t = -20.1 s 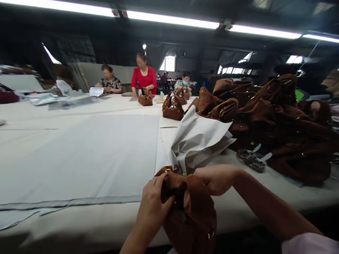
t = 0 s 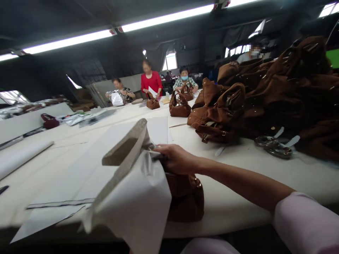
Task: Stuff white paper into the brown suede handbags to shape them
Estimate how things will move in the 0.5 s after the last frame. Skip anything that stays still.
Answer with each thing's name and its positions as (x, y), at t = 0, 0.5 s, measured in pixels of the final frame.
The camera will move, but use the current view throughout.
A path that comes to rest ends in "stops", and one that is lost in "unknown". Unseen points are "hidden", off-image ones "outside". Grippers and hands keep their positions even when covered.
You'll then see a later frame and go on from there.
white paper sheet: (135, 190) (157, 201)

